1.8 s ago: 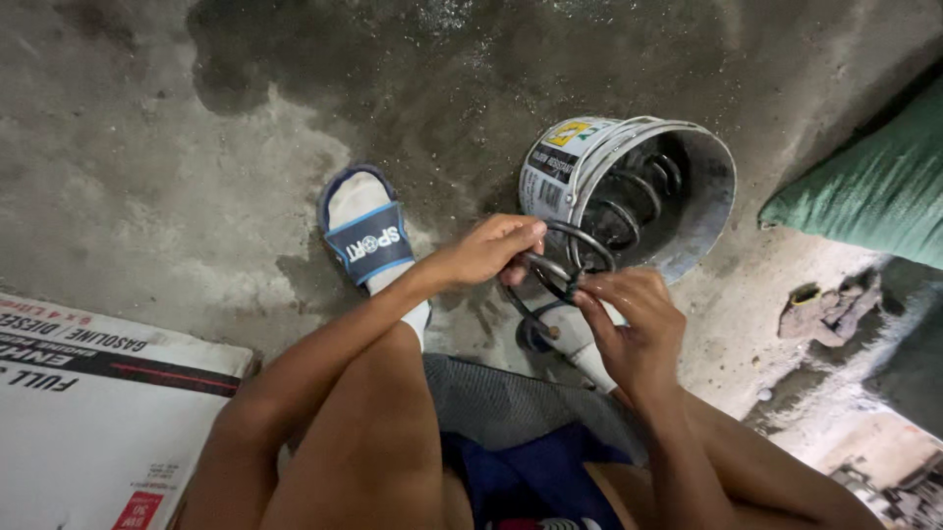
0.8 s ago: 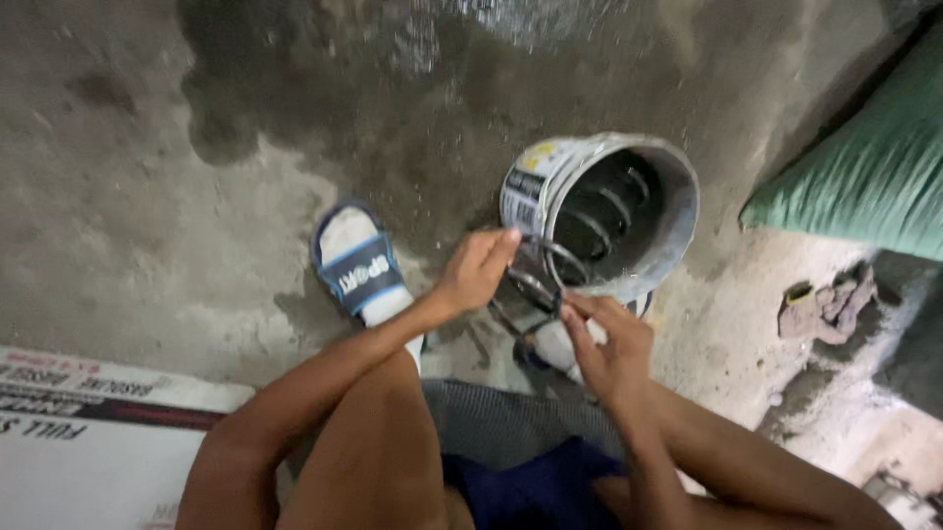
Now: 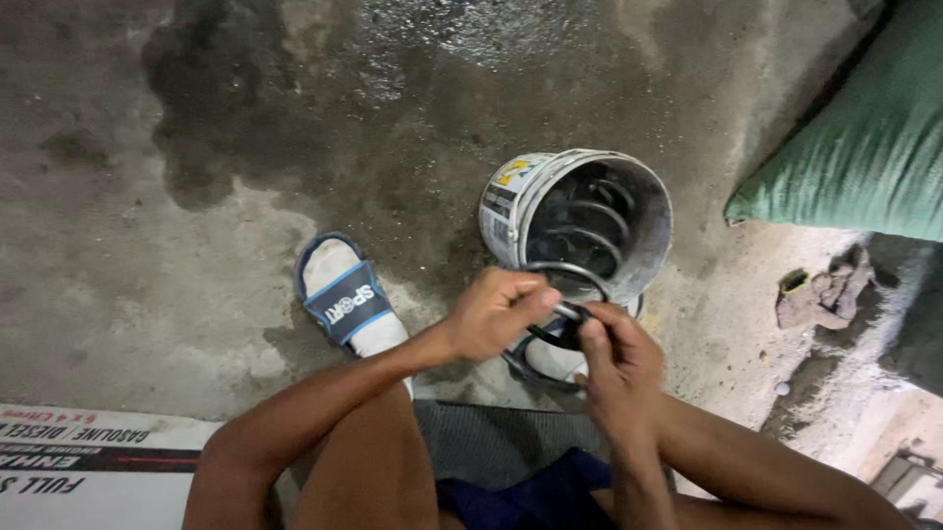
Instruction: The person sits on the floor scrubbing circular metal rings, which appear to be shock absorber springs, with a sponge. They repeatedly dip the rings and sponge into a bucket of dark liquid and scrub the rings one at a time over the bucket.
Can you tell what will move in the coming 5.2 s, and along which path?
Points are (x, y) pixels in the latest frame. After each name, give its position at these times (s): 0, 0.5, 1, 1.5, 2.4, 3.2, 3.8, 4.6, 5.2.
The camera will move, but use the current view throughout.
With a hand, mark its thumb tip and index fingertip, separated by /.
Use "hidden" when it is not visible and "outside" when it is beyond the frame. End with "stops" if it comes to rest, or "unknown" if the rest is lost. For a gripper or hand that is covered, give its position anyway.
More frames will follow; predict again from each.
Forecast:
black metal coil spring: (572, 271) (560, 279) (562, 276) (539, 267) (592, 272) (554, 252) (545, 250) stops
small dirty yellow sponge: (576, 322) (527, 359) (532, 358) (515, 343) (573, 351) (509, 296) (511, 294) (498, 289) (484, 269)
left hand: (552, 296)/(525, 316) (510, 328)/(470, 339) (514, 322)/(476, 335) (495, 316)/(457, 322) (557, 325)/(524, 327) (491, 266)/(476, 278) (483, 249)/(465, 262) (469, 236)/(459, 254) (475, 242)/(463, 258)
right hand: (587, 326)/(579, 312) (539, 362)/(537, 346) (546, 357)/(548, 340) (522, 342)/(523, 330) (583, 357)/(582, 338) (518, 301)/(519, 288) (519, 298)/(523, 286) (490, 277)/(496, 263) (501, 282)/(507, 287)

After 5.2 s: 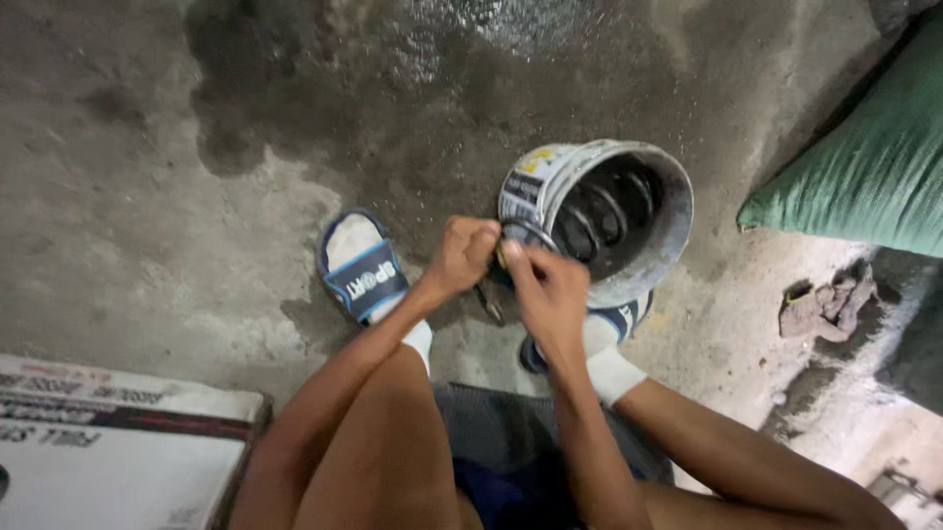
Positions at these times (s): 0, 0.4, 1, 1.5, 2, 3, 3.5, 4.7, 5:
black metal coil spring: (566, 233) (561, 238) (560, 239) (565, 237) (566, 240) (573, 242) (574, 243) (565, 237) (547, 223)
small dirty yellow sponge: (504, 253) (524, 284) (514, 273) (529, 290) (602, 269) (535, 279) (527, 277) (532, 293) (596, 258)
left hand: (495, 228)/(480, 245) (495, 229)/(484, 249) (495, 225)/(477, 249) (496, 231)/(483, 251) (488, 225)/(491, 254) (521, 236)/(509, 257) (518, 234)/(502, 258) (500, 229)/(487, 254) (473, 205)/(473, 208)
right hand: (521, 266)/(525, 273) (529, 268)/(531, 265) (523, 269)/(533, 288) (549, 297)/(549, 288) (597, 277)/(618, 279) (535, 275)/(536, 257) (546, 278)/(546, 279) (542, 284)/(544, 278) (601, 259)/(601, 247)

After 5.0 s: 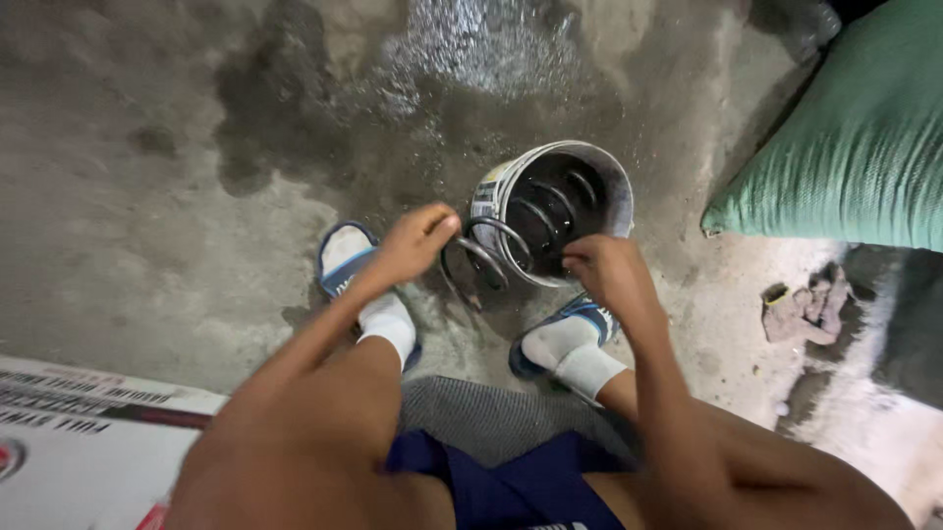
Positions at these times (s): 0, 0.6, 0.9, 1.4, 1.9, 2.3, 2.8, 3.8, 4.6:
black metal coil spring: (519, 233) (530, 233) (530, 233) (509, 213) (507, 225) (503, 204) (513, 234) (512, 216) (514, 221)
small dirty yellow sponge: (567, 264) (521, 216) (504, 208) (445, 235) (455, 248) (442, 241) (452, 244) (454, 226) (456, 239)
left hand: (453, 222)/(454, 227) (440, 197)/(439, 171) (506, 219)/(512, 202) (445, 224)/(439, 219) (451, 238)/(451, 236) (448, 224)/(446, 235) (443, 222)/(453, 232) (460, 208)/(453, 228) (463, 225)/(450, 237)
right hand: (572, 264)/(571, 253) (535, 223)/(525, 211) (516, 206)/(499, 194) (466, 253)/(462, 233) (475, 243)/(456, 243) (456, 215)/(439, 228) (452, 237)/(451, 235) (472, 225)/(466, 235) (478, 239)/(467, 240)

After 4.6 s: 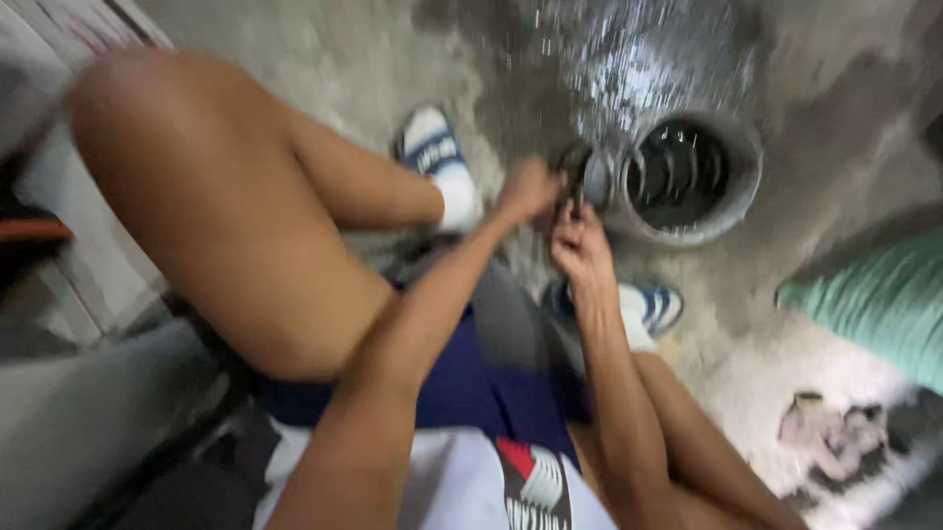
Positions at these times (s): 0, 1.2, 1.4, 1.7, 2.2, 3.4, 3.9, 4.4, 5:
black metal coil spring: (637, 174) (636, 174) (634, 176) (628, 174) (619, 175) (605, 174) (588, 174) (605, 176) (640, 170)
small dirty yellow sponge: (557, 188) (529, 178) (529, 178) (535, 167) (504, 183) (492, 183) (487, 192) (477, 206) (538, 194)
left hand: (572, 177)/(552, 185) (543, 177)/(534, 174) (535, 179)/(527, 178) (544, 157)/(526, 170) (524, 158)/(505, 168) (496, 171)/(488, 168) (503, 176)/(493, 176) (490, 190)/(491, 184) (541, 169)/(542, 173)
right hand: (578, 195)/(568, 191) (560, 201)/(554, 202) (549, 205)/(541, 202) (535, 202)/(524, 203) (521, 197)/(514, 204) (503, 200)/(496, 209) (492, 199)/(484, 200) (507, 199)/(496, 195) (604, 211)/(589, 216)

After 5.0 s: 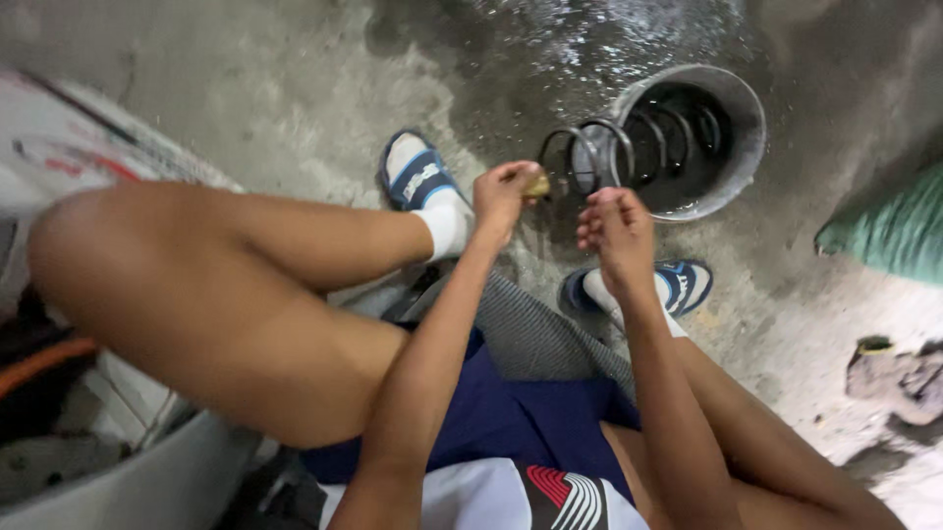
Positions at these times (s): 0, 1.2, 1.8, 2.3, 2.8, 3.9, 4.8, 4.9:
small dirty yellow sponge: (536, 185) (546, 176) (544, 185) (553, 170) (549, 171) (560, 197) (560, 147) (553, 168)
left hand: (533, 161)/(537, 163) (551, 161)/(544, 169) (545, 172)/(544, 179) (561, 154)/(550, 170) (568, 155)/(555, 167) (586, 174)/(577, 195) (574, 148)/(550, 139) (573, 158)/(545, 157)
right hand: (607, 193)/(593, 200) (573, 189)/(564, 182) (576, 187)/(568, 180) (578, 188)/(570, 180) (581, 188)/(573, 181) (583, 186)/(576, 181) (584, 193)/(577, 185) (583, 194)/(576, 186)

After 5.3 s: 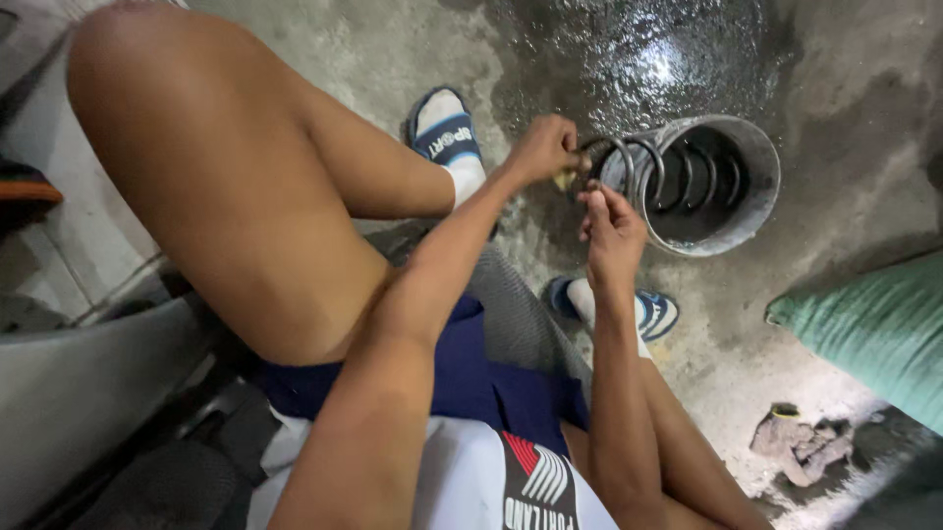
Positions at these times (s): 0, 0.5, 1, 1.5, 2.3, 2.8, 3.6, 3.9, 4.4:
black metal coil spring: (657, 174) (657, 162) (663, 174) (664, 176) (665, 182) (650, 185) (640, 194) (648, 187) (648, 179)
small dirty yellow sponge: (570, 172) (549, 169) (738, 201) (716, 209) (687, 241) (621, 125) (597, 151) (581, 178) (597, 157)
left hand: (595, 160)/(571, 152) (574, 164)/(550, 176) (669, 81)/(674, 112) (581, 132)/(614, 153) (586, 119)/(612, 136) (602, 102)/(624, 113) (584, 147)/(589, 134) (587, 167)/(590, 158) (596, 157)/(609, 146)
right hand: (596, 196)/(591, 185) (613, 195)/(613, 177) (736, 193)/(733, 186) (709, 206)/(694, 200) (681, 238)/(677, 233) (631, 128)/(630, 115) (615, 181)/(621, 162) (618, 189)/(616, 171) (626, 209)/(633, 175)

